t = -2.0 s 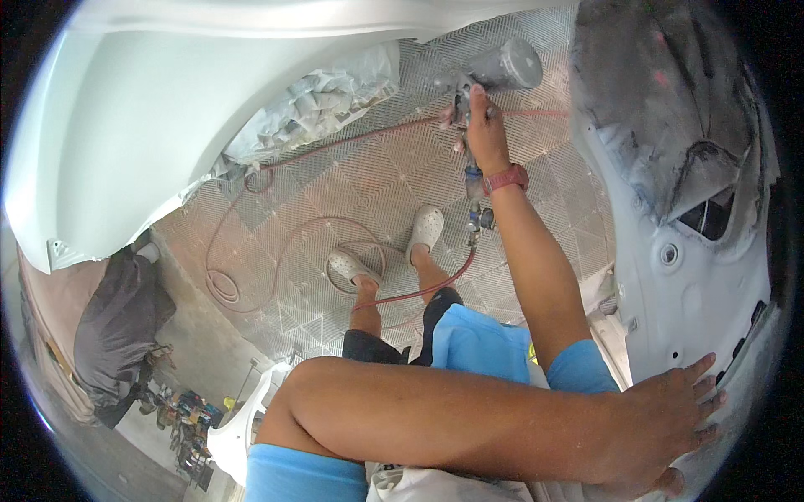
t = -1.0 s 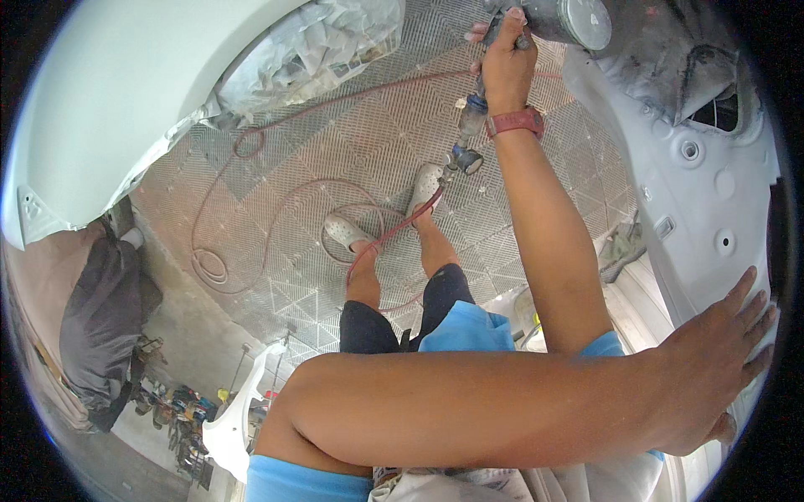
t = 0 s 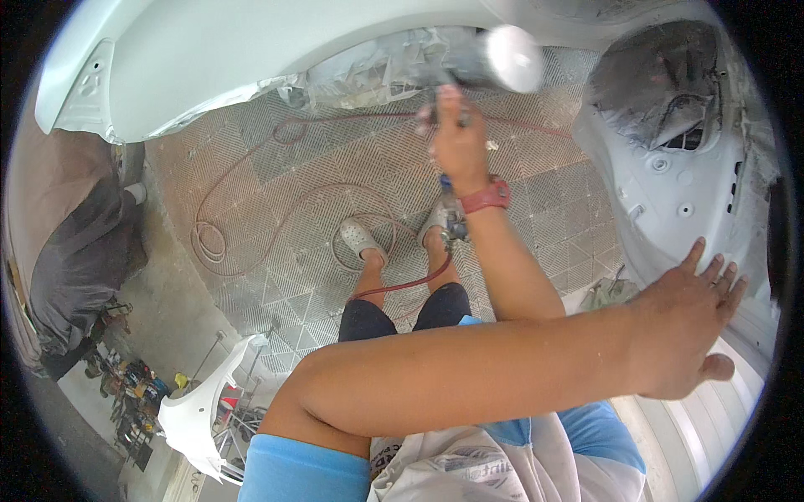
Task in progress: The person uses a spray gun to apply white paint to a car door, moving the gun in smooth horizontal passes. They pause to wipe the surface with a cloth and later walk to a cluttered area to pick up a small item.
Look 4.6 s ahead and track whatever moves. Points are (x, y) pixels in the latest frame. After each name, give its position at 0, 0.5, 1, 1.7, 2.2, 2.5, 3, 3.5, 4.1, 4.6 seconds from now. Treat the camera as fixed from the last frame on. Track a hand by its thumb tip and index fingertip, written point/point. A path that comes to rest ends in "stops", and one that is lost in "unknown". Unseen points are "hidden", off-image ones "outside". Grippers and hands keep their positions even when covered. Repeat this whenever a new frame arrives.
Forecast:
metal spray gun with paint cup: (450, 80) (463, 74) (237, 144) (453, 261) (606, 326) (671, 373) (704, 325) (698, 299) (698, 312) (718, 289)
round paint cup lid: (514, 58) (538, 69) (264, 100) (491, 292) (611, 354) (678, 396) (712, 331) (713, 347) (717, 359) (732, 331)
red air hose: (412, 284) (377, 279) (318, 310) (389, 342) (525, 387) (617, 409) (649, 372) (716, 294) (709, 297) (725, 277)
white rear car door: (678, 176) (681, 161) (678, 165) (674, 103) outside outside (673, 36) stops
left hand: (714, 372)/(734, 274) (727, 389)/(751, 296) (716, 426)/(751, 325) unknown
right hand: (440, 90)/(423, 97) (457, 80)/(437, 90) (220, 163)/(238, 146) (428, 290)/(447, 262) (602, 349)/(605, 307) (670, 395)/(671, 356) (714, 336)/(702, 320) (707, 347)/(717, 346) (712, 363)/(721, 355) (728, 333)/(737, 326)

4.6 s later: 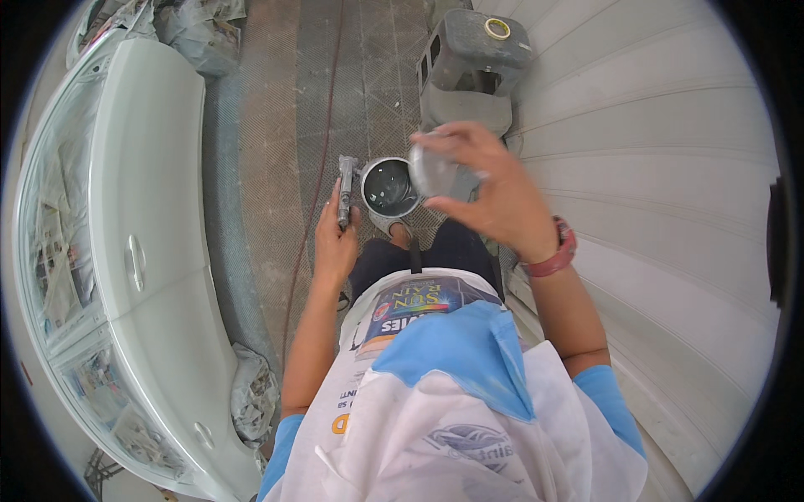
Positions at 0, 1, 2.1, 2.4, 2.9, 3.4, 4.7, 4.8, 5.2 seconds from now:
metal spray gun with paint cup: (350, 195) (359, 129) (354, 121) (364, 122) (339, 245) (348, 355) (322, 485) (322, 489) (314, 498)
round paint cup lid: (438, 169) (389, 125) (361, 100) (387, 97) (323, 220) (324, 335) (307, 481) (307, 485) (302, 494)
red air hose: (314, 188) (333, 104) (317, 107) (301, 120) (267, 201) (255, 343) (267, 470) (270, 472) (267, 478)
yellow masking tape roll: (498, 28) (498, 28) (396, 45) (410, 47) (494, 34) (448, 55) hidden hidden hidden
small strip of masking tape: hidden hidden hidden (400, 124) (371, 222) (352, 324) (303, 467) (306, 476) (309, 489)
left hand: (356, 212)/(339, 183) (369, 140)/(347, 135) (383, 112)/(377, 117) (387, 123)/(385, 132) (348, 230)/(360, 234) (348, 343)/(356, 333) (314, 482)/(314, 476) (315, 486)/(315, 481) (308, 494)/(310, 491)
right hand: (437, 207)/(421, 140) (456, 34)/(455, 24) (404, 101)/(408, 113) (418, 112)/(414, 116) (494, 40)/(496, 37) (362, 299)/(352, 290) (301, 468)/(301, 465) (303, 476)/(304, 473) (307, 489)/(311, 487)

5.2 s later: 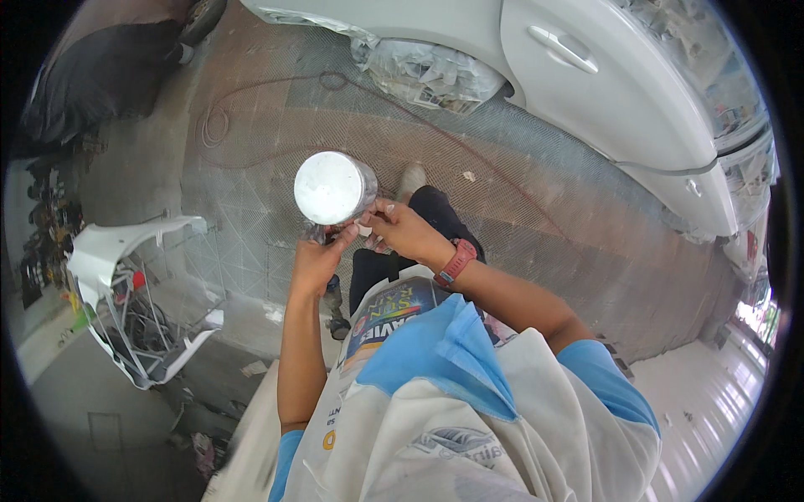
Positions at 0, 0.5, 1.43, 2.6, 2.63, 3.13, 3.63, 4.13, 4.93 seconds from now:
metal spray gun with paint cup: (320, 226) (280, 125) (244, 101) (248, 105) (248, 106) (251, 106) (251, 108) (248, 110) (309, 67)
round paint cup lid: (329, 187) (298, 95) (245, 92) (249, 99) (249, 100) (253, 100) (252, 102) (250, 105) (351, 67)
red air hose: (421, 120) (389, 57) (348, 56) (349, 58) (349, 58) (352, 57) (355, 58) (345, 54) (223, 137)
small strip of masking tape: (364, 227) (322, 128) (378, 24) (381, 18) (381, 18) (383, 18) (414, 72) (371, 57) hidden
left hand: (354, 226)/(350, 222) (314, 121)/(311, 120) (248, 107)/(246, 114) (250, 112)/(248, 119) (250, 112)/(248, 119) (252, 113)/(252, 117) (252, 117)/(250, 120) (251, 120)/(249, 125) (275, 65)/(301, 84)
right hand: (360, 219)/(358, 224) (326, 128)/(328, 124) (374, 25)/(379, 28) (379, 20)/(382, 24) (379, 20)/(382, 24) (381, 20)/(384, 24) (411, 71)/(414, 76) (370, 55)/(369, 58) (283, 81)/(290, 82)

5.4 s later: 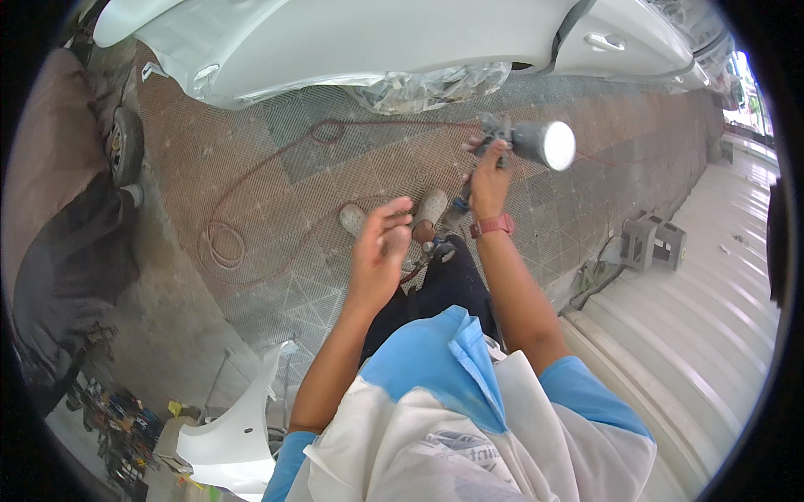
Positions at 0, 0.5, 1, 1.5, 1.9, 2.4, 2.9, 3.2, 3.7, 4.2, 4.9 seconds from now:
metal spray gun with paint cup: (502, 138) (445, 125) (577, 119) (436, 113) (296, 132) (495, 101) (586, 101) (487, 93) (274, 122) (539, 85) (578, 67)
round paint cup lid: (559, 146) (497, 103) (622, 127) (494, 102) (328, 85) (560, 98) (635, 115) (557, 86) (327, 60) (611, 83) (650, 83)
red air hose: (408, 276) (412, 294) (449, 257) (406, 303) (375, 312) (429, 295) (437, 255) (415, 304) (373, 306) (435, 305) (438, 295)
left hand: (409, 231)/(401, 205) outside outside (393, 195)/(401, 190) (328, 207)/(336, 197) (446, 199)/(446, 187) (327, 328)/(326, 328) (350, 315)/(344, 310) (379, 313)/(372, 309) stops
right hand: (491, 138)/(473, 144) (453, 125)/(429, 147) (583, 118)/(558, 124) (436, 126)/(420, 127) (289, 147)/(294, 136) (501, 107)/(472, 124) (592, 97)/(565, 100) (496, 97)/(468, 112) (274, 130)/(271, 141) (549, 88)/(516, 108) (588, 76)/(548, 88)

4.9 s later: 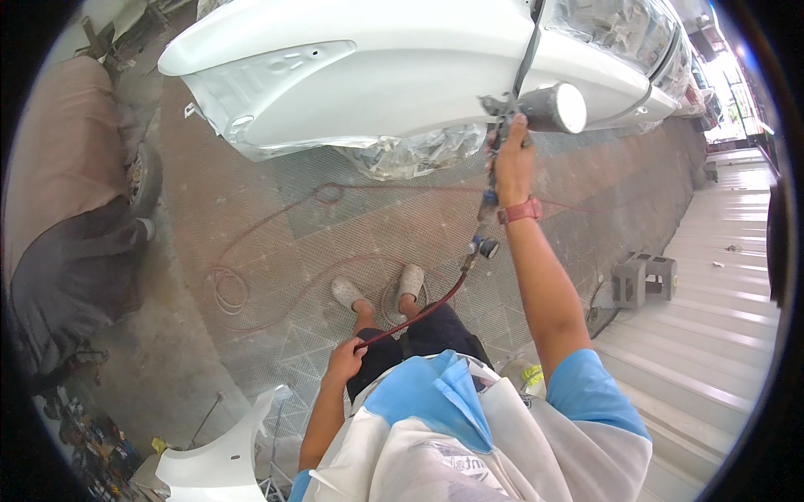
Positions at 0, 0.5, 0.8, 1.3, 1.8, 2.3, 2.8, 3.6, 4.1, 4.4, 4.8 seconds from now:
metal spray gun with paint cup: (513, 112) (431, 106) (531, 96) (569, 73) (347, 55) (156, 91) (265, 0) (590, 37) outside outside (135, 58)
round paint cup lid: (570, 108) (497, 69) (588, 86) (622, 64) (402, 3) (165, 40) outside (633, 24) outside outside outside
red air hose: (421, 315) (414, 342) (451, 325) (454, 304) (380, 342) (279, 319) (343, 323) (484, 278) (423, 296) (349, 303) (284, 305)
left hand: (366, 349)/(362, 345) (356, 368)/(352, 362) (378, 354)/(374, 348) (381, 346)/(377, 337) (340, 362)/(335, 357) (306, 366)/(310, 367) (320, 354)/(317, 351) (369, 303)/(360, 303) (325, 302)/(323, 305) (295, 306)/(296, 310) (270, 317)/(275, 321)
right hand: (519, 116)/(493, 133) (451, 100)/(420, 127) (540, 96)/(516, 120) (569, 65)/(546, 75) (336, 58)/(334, 77) (139, 104)/(163, 96) outside/(261, 26) (589, 26)/(573, 45) outside/(460, 7) outside/(281, 18) (127, 54)/(143, 84)

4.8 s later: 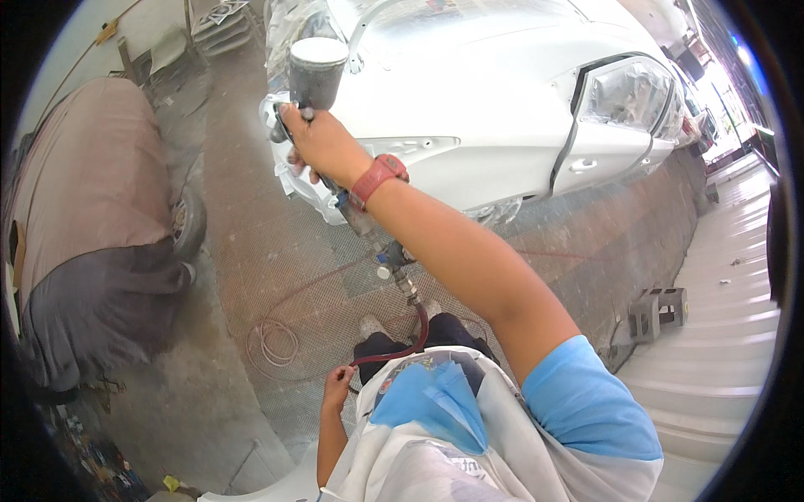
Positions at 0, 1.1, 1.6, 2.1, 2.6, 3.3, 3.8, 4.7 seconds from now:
metal spray gun with paint cup: (293, 113) (619, 99) (463, 51) (535, 10) (642, 22) (631, 58) (623, 75) (621, 130)
round paint cup lid: (319, 51) (651, 82) (488, 0) hidden hidden (658, 40) (649, 54) (655, 112)
red air hose: (404, 351) (521, 286) (507, 315) (559, 275) (638, 197) (626, 217) (627, 228) (587, 274)
left hand: (352, 367)/(354, 370) (425, 325)/(420, 328) (410, 347)/(408, 350) (420, 331)/(420, 332) (537, 257)/(532, 259) (523, 260)/(517, 262) (542, 262)/(534, 264) (477, 290)/(469, 292)
right hand: (290, 106)/(294, 142) (614, 85)/(605, 103) (459, 40)/(459, 74) outside/(531, 21) (646, 15)/(634, 20) (636, 57)/(626, 68) (630, 77)/(621, 90) (633, 131)/(609, 130)

